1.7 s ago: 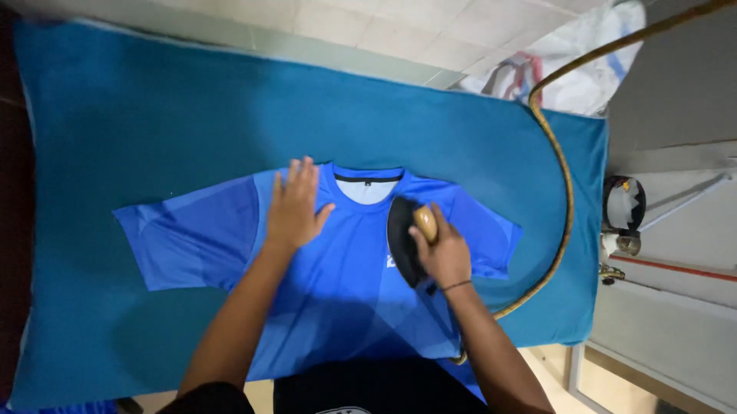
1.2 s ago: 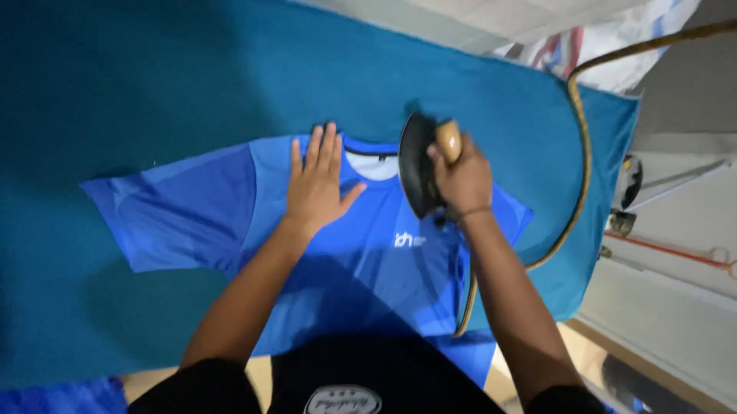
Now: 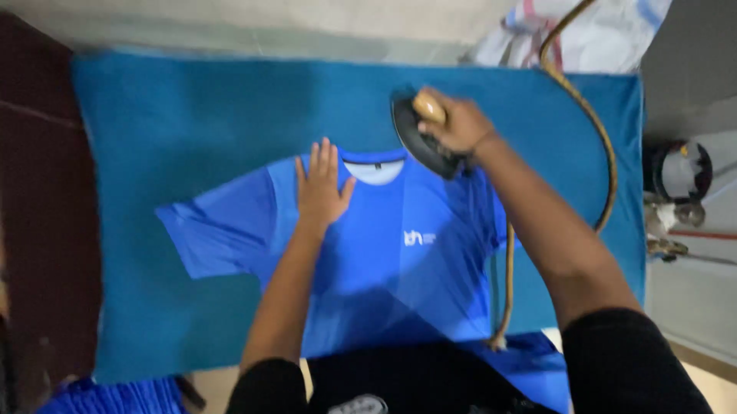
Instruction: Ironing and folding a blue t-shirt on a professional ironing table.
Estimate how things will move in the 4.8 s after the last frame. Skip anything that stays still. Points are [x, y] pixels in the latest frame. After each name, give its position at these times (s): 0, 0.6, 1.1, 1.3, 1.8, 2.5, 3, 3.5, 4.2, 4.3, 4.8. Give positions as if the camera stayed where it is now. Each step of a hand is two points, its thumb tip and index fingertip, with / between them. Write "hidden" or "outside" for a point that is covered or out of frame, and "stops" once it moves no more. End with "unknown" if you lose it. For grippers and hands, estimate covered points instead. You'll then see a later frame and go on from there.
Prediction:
steam iron with wooden handle: [424, 132] [395, 147] [418, 145] [423, 114] [361, 149] [395, 72] [582, 241] [589, 244] [591, 270] [591, 270] [562, 263]
left hand: [351, 179]/[330, 146] [355, 181]/[335, 148] [393, 172]/[389, 138] [373, 146]/[357, 112] [307, 173]/[285, 144] [302, 152]/[281, 120] [259, 236]/[230, 224] [284, 298]/[254, 297] [490, 246]/[492, 221] [471, 245]/[475, 221] [463, 271]/[463, 251]
right hand: [419, 127]/[424, 87] [393, 138]/[409, 103] [424, 131]/[446, 102] [430, 103]/[452, 82] [346, 148]/[353, 108] [391, 59]/[408, 28] [589, 215]/[615, 208] [590, 223]/[607, 220] [524, 244]/[521, 239] [523, 242]/[520, 238] [570, 261]/[584, 237]

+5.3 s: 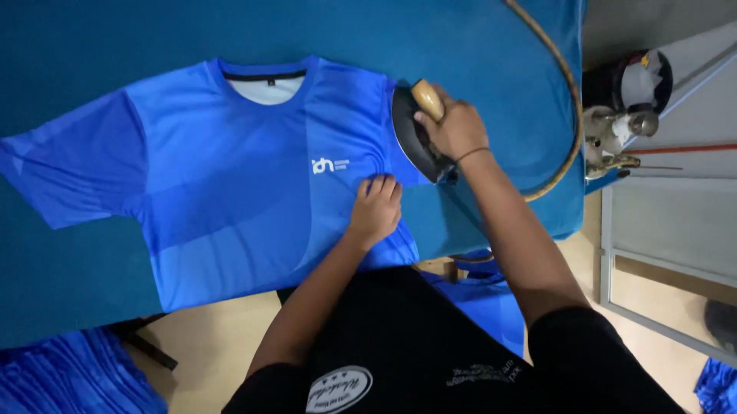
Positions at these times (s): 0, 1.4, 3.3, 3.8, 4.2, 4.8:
blue t-shirt: [265, 184] [287, 151] [365, 257] [283, 111] [293, 106] [293, 106]
steam iron with wooden handle: [420, 130] [443, 156] [493, 94] [493, 94] [493, 94] [508, 122]
left hand: [399, 203]/[399, 181] [203, 226]/[165, 226] [76, 315]/[84, 311] [22, 35]/[10, 29] [241, 178]/[196, 151] [342, 254]/[330, 214]
right hand: [418, 116]/[434, 82] [419, 148]/[442, 126] unknown

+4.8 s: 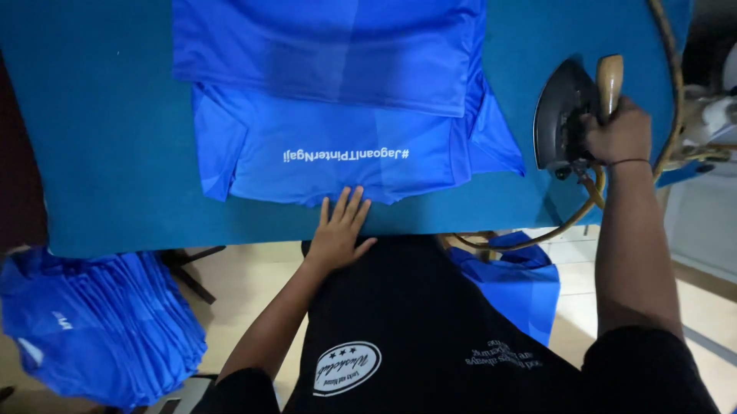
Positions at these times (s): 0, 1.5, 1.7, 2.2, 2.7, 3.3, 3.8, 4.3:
blue t-shirt: [336, 92] [336, 92] [336, 92] [336, 92] [428, 92] [420, 112] [479, 315] [567, 327]
steam iron with wooden handle: [573, 115] [421, 160] [437, 169] [523, 211] [626, 195] [642, 164] stops
left hand: [376, 239]/[367, 198] [296, 174]/[286, 143] [296, 175]/[286, 143] [291, 184]/[280, 155] [284, 188]/[285, 177] [292, 186]/[290, 183] [402, 251]/[400, 246] [584, 238]/[584, 235]
right hand: [587, 119]/[616, 105] [433, 153]/[447, 128] [446, 171]/[460, 152] [530, 219]/[532, 192] [571, 184]/[589, 160] [484, 185]/[485, 174] [505, 380]/[507, 380] outside

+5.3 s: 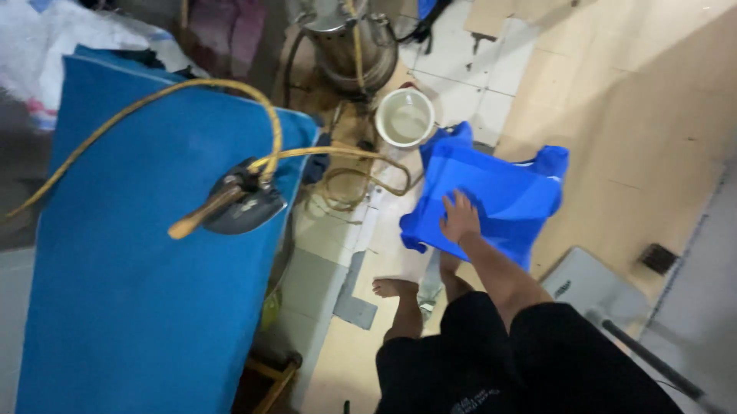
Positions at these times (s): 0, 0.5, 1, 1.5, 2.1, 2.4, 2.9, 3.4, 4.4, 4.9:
steam iron with wooden handle: [238, 200] [238, 200] [238, 200] [273, 281] [192, 290] [158, 298] [216, 265] [240, 238] [288, 259] [270, 266]
right hand: [439, 217]/[442, 194] [387, 266]/[388, 245] [395, 274]/[389, 264] [263, 313]/[241, 286] [161, 395]/[142, 371] outside outside outside/[183, 399] outside/[258, 396] outside

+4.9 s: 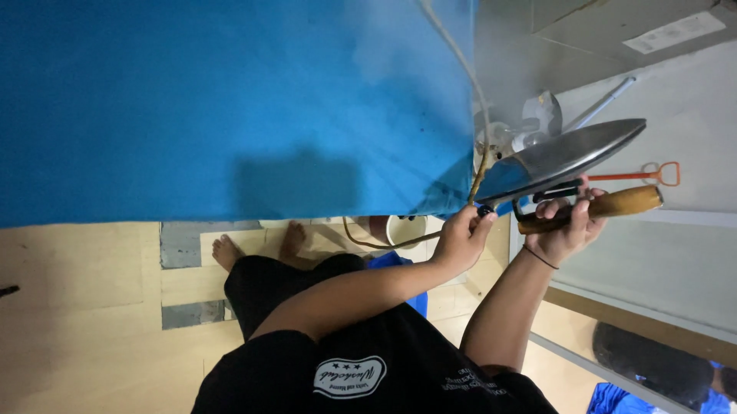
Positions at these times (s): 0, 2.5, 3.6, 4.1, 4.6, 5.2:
steam iron with wooden handle: [564, 182] [509, 171] [455, 179] [449, 169] [444, 170] [461, 170]
left hand: [495, 217]/[481, 227] [164, 173]/[114, 154] [398, 250]/[399, 240] [429, 229]/[425, 216] [428, 223]/[412, 225] [431, 227]/[425, 214]
right hand: [583, 204]/[597, 190] [521, 160]/[537, 150] [463, 176]/[482, 177] [479, 169]/[498, 169] [482, 166]/[497, 165] [490, 170]/[495, 175]

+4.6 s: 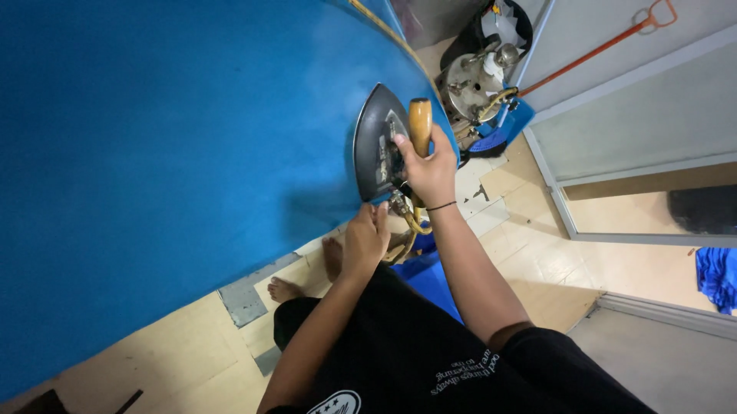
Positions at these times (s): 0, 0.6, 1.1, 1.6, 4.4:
steam iron with wooden handle: [391, 143] [399, 137] [505, 146] [486, 130] [400, 133]
left hand: [390, 207]/[379, 216] [393, 210]/[382, 201] [246, 272]/[232, 266] [93, 341]/[110, 338] unknown
right hand: [399, 135]/[415, 124] [409, 134]/[419, 133] [539, 147]/[551, 124] [511, 116]/[530, 87] [405, 107]/[417, 85]

